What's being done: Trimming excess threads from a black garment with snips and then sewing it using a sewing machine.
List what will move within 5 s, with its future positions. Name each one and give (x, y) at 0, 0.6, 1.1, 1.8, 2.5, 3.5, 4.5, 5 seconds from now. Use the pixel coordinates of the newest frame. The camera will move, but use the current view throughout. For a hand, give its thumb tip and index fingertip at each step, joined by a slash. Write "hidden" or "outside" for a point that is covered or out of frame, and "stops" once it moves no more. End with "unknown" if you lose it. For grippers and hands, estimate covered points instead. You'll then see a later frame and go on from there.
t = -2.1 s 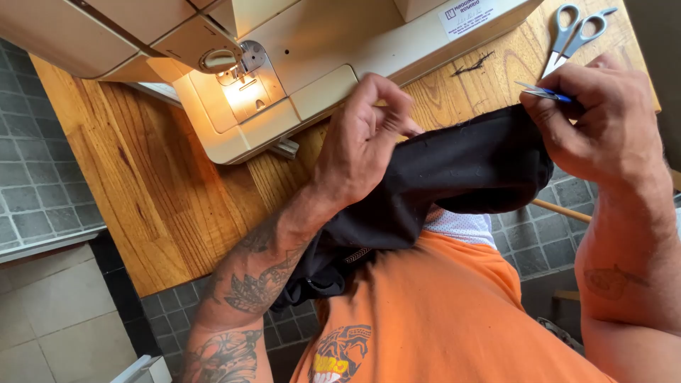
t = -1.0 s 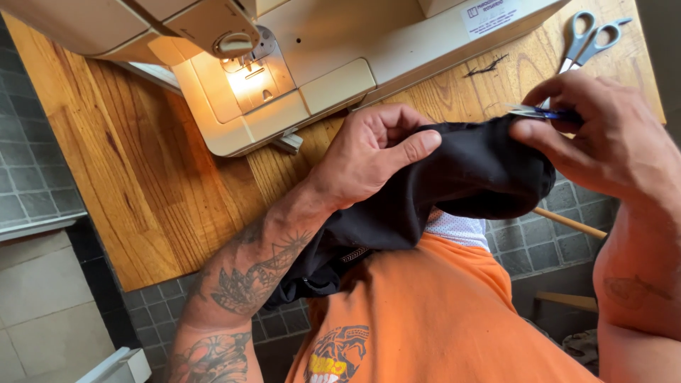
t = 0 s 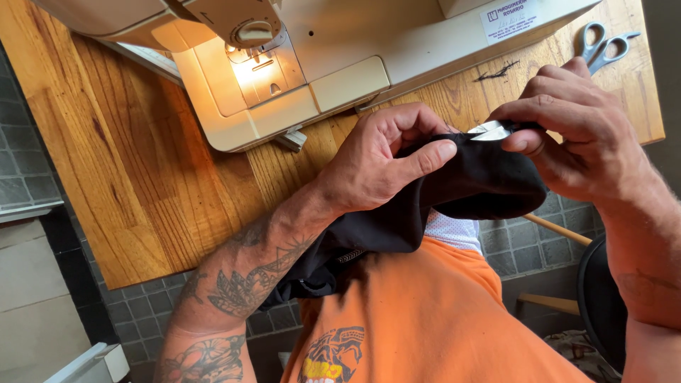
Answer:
black garment: (428, 194) (426, 196) (424, 198) (423, 200) (425, 201) (461, 244) (426, 235) (439, 238)
blue-handled thread snips: (505, 129) (513, 126) (495, 133) (492, 136) (493, 138) (515, 158) (519, 186) (532, 180)
left hand: (450, 149)/(449, 146) (451, 151)/(454, 144) (454, 154)/(451, 150) (454, 157)/(451, 151) (455, 157)/(454, 150) (448, 220)/(402, 214) (443, 198)/(426, 216) (487, 191)/(476, 193)
right hand: (508, 143)/(494, 120) (517, 144)/(502, 116) (496, 145)/(486, 123) (495, 147)/(481, 128) (499, 148)/(487, 129) (475, 171)/(474, 161) (483, 194)/(472, 201) (493, 190)/(478, 196)

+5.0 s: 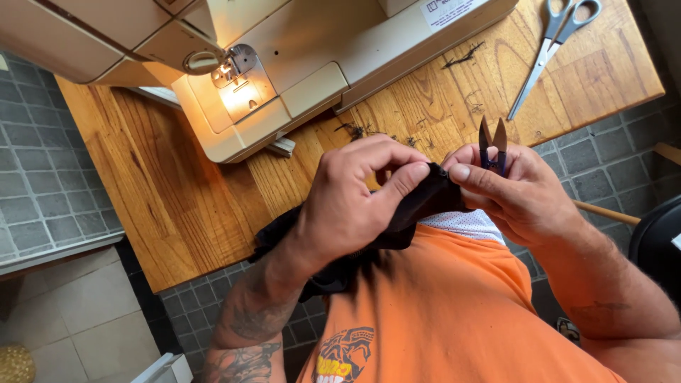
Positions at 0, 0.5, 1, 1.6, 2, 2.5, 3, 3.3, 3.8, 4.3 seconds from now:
black garment: (402, 218) (406, 214) (401, 216) (390, 228) (387, 209) (394, 209) (400, 206) (397, 204) (405, 199) (396, 190)
blue-handled thread snips: (493, 153) (504, 151) (505, 162) (504, 145) (519, 140) (519, 143) (539, 133) (541, 135) (557, 124) (555, 133)
left hand: (426, 166)/(423, 170) (424, 164)/(427, 168) (422, 164)/(428, 165) (432, 207)/(426, 160) (396, 159)/(400, 167) (436, 135)/(433, 133) (441, 173)/(442, 117) (442, 136)/(444, 134) (402, 148)/(394, 142) (390, 135)/(395, 135)
right hand: (456, 168)/(445, 177) (451, 163)/(448, 158) (448, 158)/(454, 156) (460, 136)/(464, 137) (482, 132)/(480, 135) (481, 132)/(481, 137) (501, 124)/(498, 131) (504, 126)/(503, 130) (519, 114)/(521, 123) (522, 122)/(523, 133)

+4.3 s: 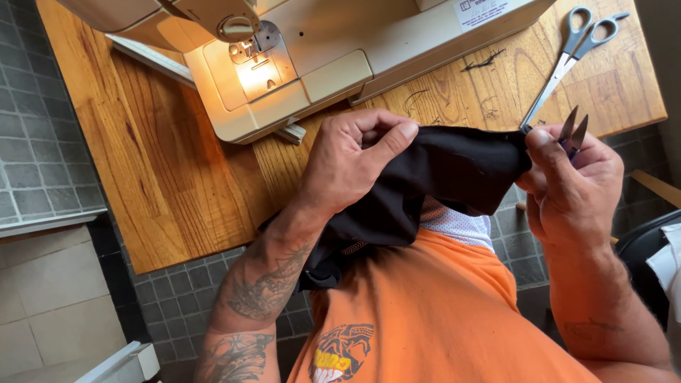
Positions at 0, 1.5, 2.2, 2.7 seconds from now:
black garment: (410, 186) (395, 193) stops
blue-handled thread snips: (569, 144) (455, 130) (476, 150) (463, 138)
left hand: (414, 128)/(418, 129) (380, 104)/(379, 117) (439, 112)/(438, 106) (443, 106)/(460, 72)
right hand: (538, 130)/(537, 141) (452, 140)/(479, 157) (472, 167)/(476, 141) (456, 144)/(461, 135)

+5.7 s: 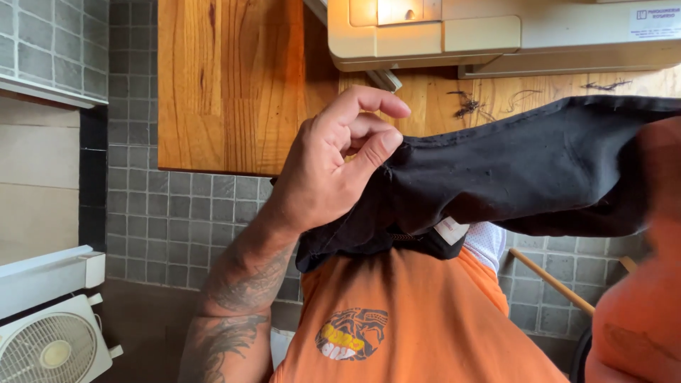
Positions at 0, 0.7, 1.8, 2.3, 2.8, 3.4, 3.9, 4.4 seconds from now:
black garment: (479, 176) (452, 193) (445, 201) (456, 186) (476, 175) (472, 176) (467, 183) (463, 182)
blue-handled thread snips: hidden (499, 133) (488, 172) (622, 102) (584, 102) (538, 103) (570, 104) (517, 131)
left hand: (397, 135)/(401, 120) (413, 173)/(412, 150) (402, 159)/(411, 169) (393, 157)/(405, 163) (384, 139)/(392, 148) (386, 144)/(396, 153) (388, 153)/(396, 158) (389, 150)/(400, 154)
right hand: (641, 201)/(632, 118) (452, 146)/(459, 158) (430, 158)/(430, 148) (592, 62)/(574, 76) (587, 123)/(569, 110) (477, 109)/(476, 114) (508, 79)/(513, 95) (471, 111)/(467, 115)

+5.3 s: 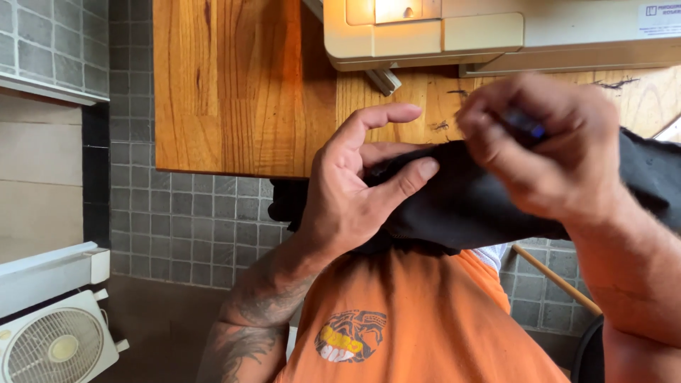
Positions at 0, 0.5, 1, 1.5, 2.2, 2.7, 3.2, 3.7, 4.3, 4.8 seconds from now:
black garment: (468, 200) (475, 200) (476, 194) (455, 199) (438, 200) (416, 205) (418, 205) (438, 191) (433, 191) (422, 198)
blue-handled thread snips: (527, 126) (530, 120) (550, 100) (474, 146) (456, 143) (426, 143) (454, 125) (493, 112) (468, 128) (419, 138)
left hand: (430, 167)/(414, 117) (429, 168)/(417, 117) (418, 159)/(413, 122) (400, 158)/(409, 119) (378, 157)/(394, 93) (371, 159)/(365, 68) (375, 163)/(366, 66) (381, 158)/(383, 159) (378, 149)/(387, 147) (379, 153)/(388, 154)
right hand: (474, 117)/(476, 123) (462, 129)/(462, 130) (495, 110)/(490, 107) (487, 160)/(470, 142) (466, 161)/(461, 138) (436, 157)/(439, 141) (440, 158)/(440, 114) (461, 124)/(467, 124) (445, 138)/(455, 126) (424, 151)/(421, 137)

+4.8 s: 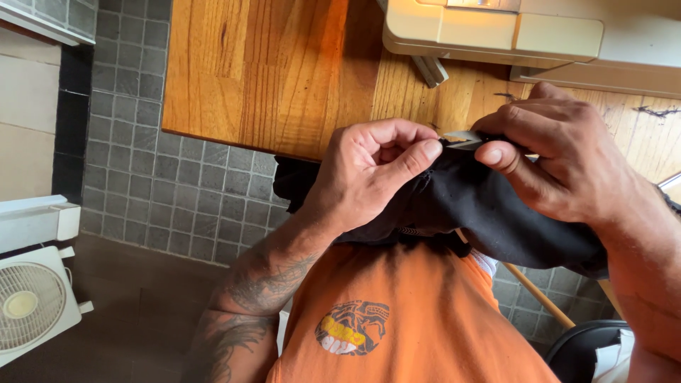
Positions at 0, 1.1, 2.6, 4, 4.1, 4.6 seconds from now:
black garment: (473, 202) (504, 199) (522, 196) (531, 195) stops
blue-handled thread snips: (479, 138) (591, 163) (678, 177) (627, 166) (661, 167) (649, 206)
left hand: (435, 149)/(439, 150) (401, 117)/(403, 120) (515, 132)/(516, 129) (541, 144)/(539, 139) (539, 143)/(536, 139) (526, 154)/(533, 134)
right hand: (487, 154)/(476, 138) (556, 169)/(553, 162) (656, 164)/(657, 152) (596, 134)/(591, 141) (634, 132)/(628, 140) (618, 146)/(622, 138)

